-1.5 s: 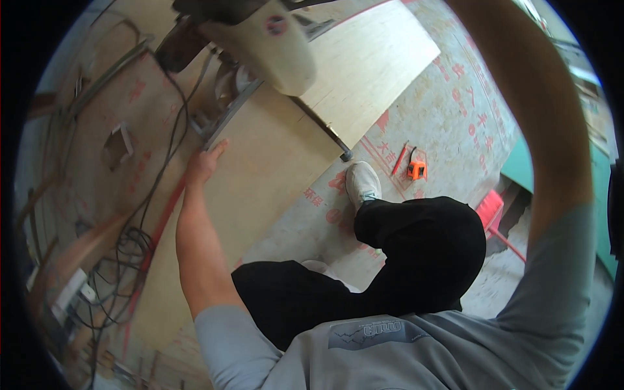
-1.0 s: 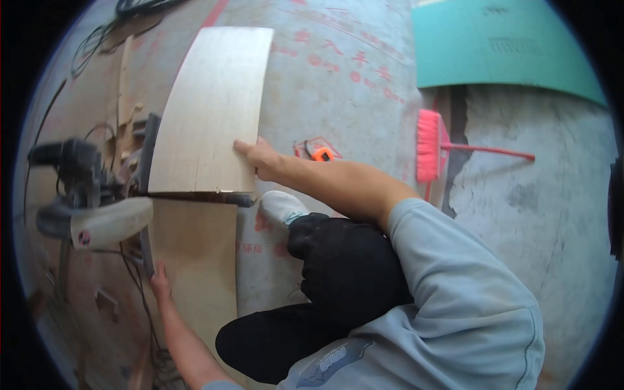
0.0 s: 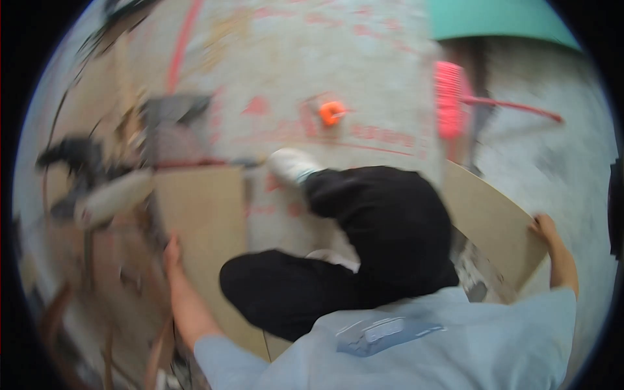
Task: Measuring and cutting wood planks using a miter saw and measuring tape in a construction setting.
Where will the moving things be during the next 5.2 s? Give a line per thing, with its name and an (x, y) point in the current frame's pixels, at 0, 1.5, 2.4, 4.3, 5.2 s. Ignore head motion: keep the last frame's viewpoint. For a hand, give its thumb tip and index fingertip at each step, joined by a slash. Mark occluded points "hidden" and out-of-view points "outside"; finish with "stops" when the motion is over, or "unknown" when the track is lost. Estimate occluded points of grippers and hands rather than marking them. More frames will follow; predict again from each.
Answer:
long plywood plank with red print: (210, 258) (220, 259) (224, 266) hidden hidden
short plywood offcut: (492, 224) (509, 163) (509, 163) hidden hidden
red carpenter pencil: (306, 119) (306, 119) (328, 101) hidden hidden
left hand: (176, 229)/(179, 233) (179, 232)/(177, 245) (184, 230)/(187, 238) outside unknown
right hand: (532, 228)/(537, 225) (222, 173)/(204, 166) (334, 118)/(324, 110) unknown

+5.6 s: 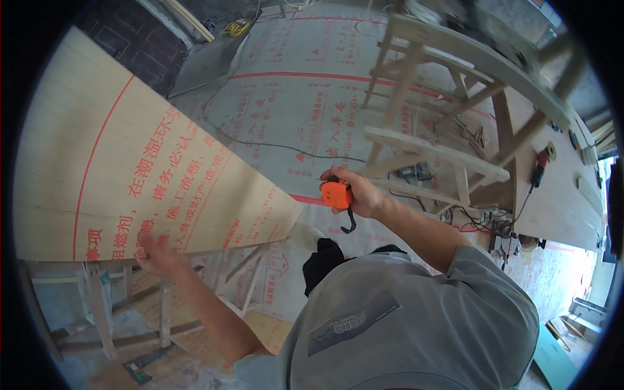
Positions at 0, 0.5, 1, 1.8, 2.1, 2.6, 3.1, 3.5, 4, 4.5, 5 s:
long plywood plank with red print: (141, 180) (143, 143) (160, 164) (226, 262) (248, 239) (298, 244) (387, 232) (373, 226) (370, 236) (364, 234) (420, 240)
orange tape measure: (335, 195) (291, 164) (283, 202) (239, 303) (239, 295) (302, 295) (368, 288) (392, 284) (412, 294) (412, 287) (405, 294)
left hand: (140, 232)/(136, 227) (169, 229)/(176, 225) (151, 234)/(152, 223) (160, 256)/(164, 250) (171, 215)/(174, 209) (196, 181)/(192, 185) (258, 128)/(247, 132) (262, 143)/(255, 140) (207, 162)/(223, 145) (204, 166)/(208, 149) (231, 164)/(220, 149)
right hand: (333, 171)/(322, 182) (287, 153)/(288, 158) (270, 202)/(267, 189) (240, 297)/(237, 284) (245, 288)/(245, 275) (318, 292)/(319, 282) (391, 283)/(389, 272) (418, 280)/(410, 271) (441, 292)/(436, 275) (438, 281)/(431, 271) (430, 287)/(425, 275)

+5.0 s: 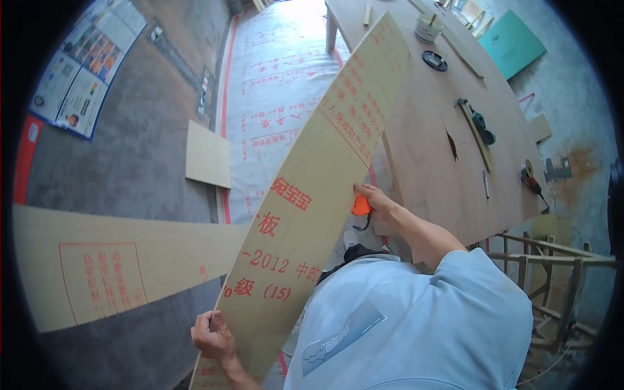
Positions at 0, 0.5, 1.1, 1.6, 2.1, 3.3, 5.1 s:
long plywood plank with red print: (297, 200) (337, 155) (465, 117) (406, 117) (387, 93) (357, 21) (343, 76)
orange tape measure: (361, 205) (398, 182) (521, 173) (450, 231) (374, 184) hidden (405, 35)
red carpenter pencil: hidden (409, 165) (531, 186) hidden hidden (406, 25) (409, 35)
short wooden stick: (368, 15) (368, 15) (368, 15) (368, 15) (368, 15) (368, 15) (335, 3)
left hand: (219, 310)/(215, 318) (238, 247)/(248, 255) (352, 85)/(347, 105) (378, 51)/(361, 50) (394, 42)/(384, 31) (351, 28)/(353, 25) (328, 88)/(341, 86)
right hand: (355, 184)/(347, 188) (387, 162)/(381, 156) (512, 170)/(513, 173) (472, 237)/(466, 230) (396, 198)/(381, 194) (399, 43)/(407, 38) (321, 16)/(328, 17)

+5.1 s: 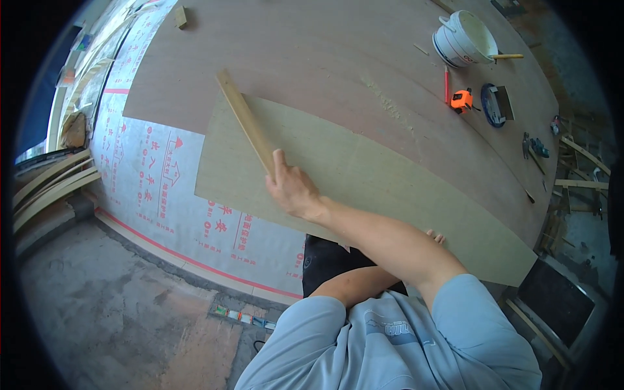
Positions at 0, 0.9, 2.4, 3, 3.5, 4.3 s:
long plywood plank with red print: (375, 185) (384, 196) (438, 228) (441, 229) (443, 225) (444, 230)
short wooden stick: (249, 125) (291, 96) (473, 219) (443, 237) (507, 246) (541, 275)
left hand: (426, 251)/(436, 239) (433, 268)/(438, 249) (397, 251)/(417, 246) (394, 247)/(411, 242) (381, 243)/(407, 234) (368, 237)/(398, 230)
right hand: (273, 179)/(283, 163) (304, 159)/(311, 122) (460, 247)/(463, 242) (442, 264)/(444, 261) (492, 270)/(492, 270) (528, 284)/(527, 285)

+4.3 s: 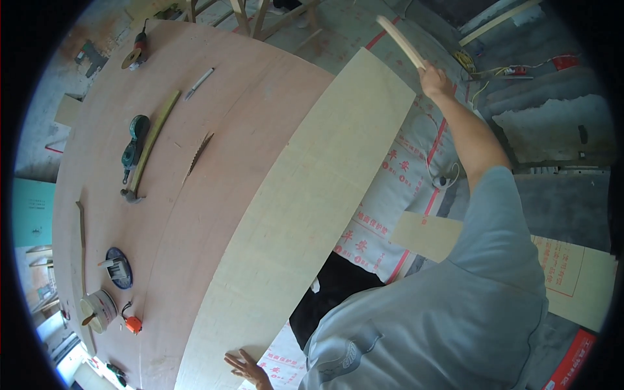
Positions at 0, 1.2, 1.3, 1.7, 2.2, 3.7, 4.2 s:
long plywood plank with red print: (297, 214) (296, 206) (296, 204) (294, 213) (211, 228) (250, 273) (250, 273)
red carpenter pencil: hidden hidden hidden hidden hidden (122, 324) (126, 336)
short wooden stick: (403, 44) (389, 82) (378, 90) (443, 144) (408, 120) (142, 288) (128, 293)
left hand: (244, 363)/(238, 349) (247, 369)/(238, 348) (246, 370)/(239, 350) (236, 381)/(228, 362) (154, 324)/(155, 342) (132, 311)/(134, 311) (143, 323)/(145, 323)
right hand: (419, 72)/(423, 71) (405, 109)/(407, 104) (394, 122)/(397, 118) (430, 159)/(433, 158) (399, 142)/(395, 145) (147, 254)/(132, 251) (144, 318)/(136, 320)

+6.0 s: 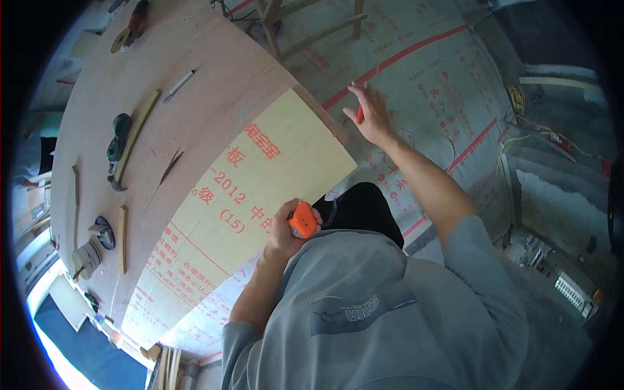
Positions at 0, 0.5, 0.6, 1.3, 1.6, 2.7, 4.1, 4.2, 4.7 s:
long plywood plank with red print: (210, 224) (210, 224) (210, 224) (212, 237) (230, 258) stops
orange tape measure: (303, 220) (343, 194) (367, 180) (384, 180) (385, 180) (375, 192) (372, 182) stops
red carpenter pencil: (360, 110) (336, 86) (355, 111) (315, 121) (300, 88) (295, 78) (291, 68) (290, 62) (291, 59)
left hand: (296, 201)/(311, 208) (320, 184)/(336, 179) (342, 170)/(355, 166) (365, 170)/(371, 170) (365, 170)/(371, 169) (361, 172)/(366, 169) (356, 165)/(360, 165) stops
right hand: (337, 126)/(338, 97) (326, 93)/(325, 87) (345, 117)/(344, 120) (326, 130)/(314, 127) (301, 101)/(294, 95) (289, 91)/(287, 85) (282, 82)/(281, 76) (276, 74)/(275, 70) (282, 76)/(285, 79)

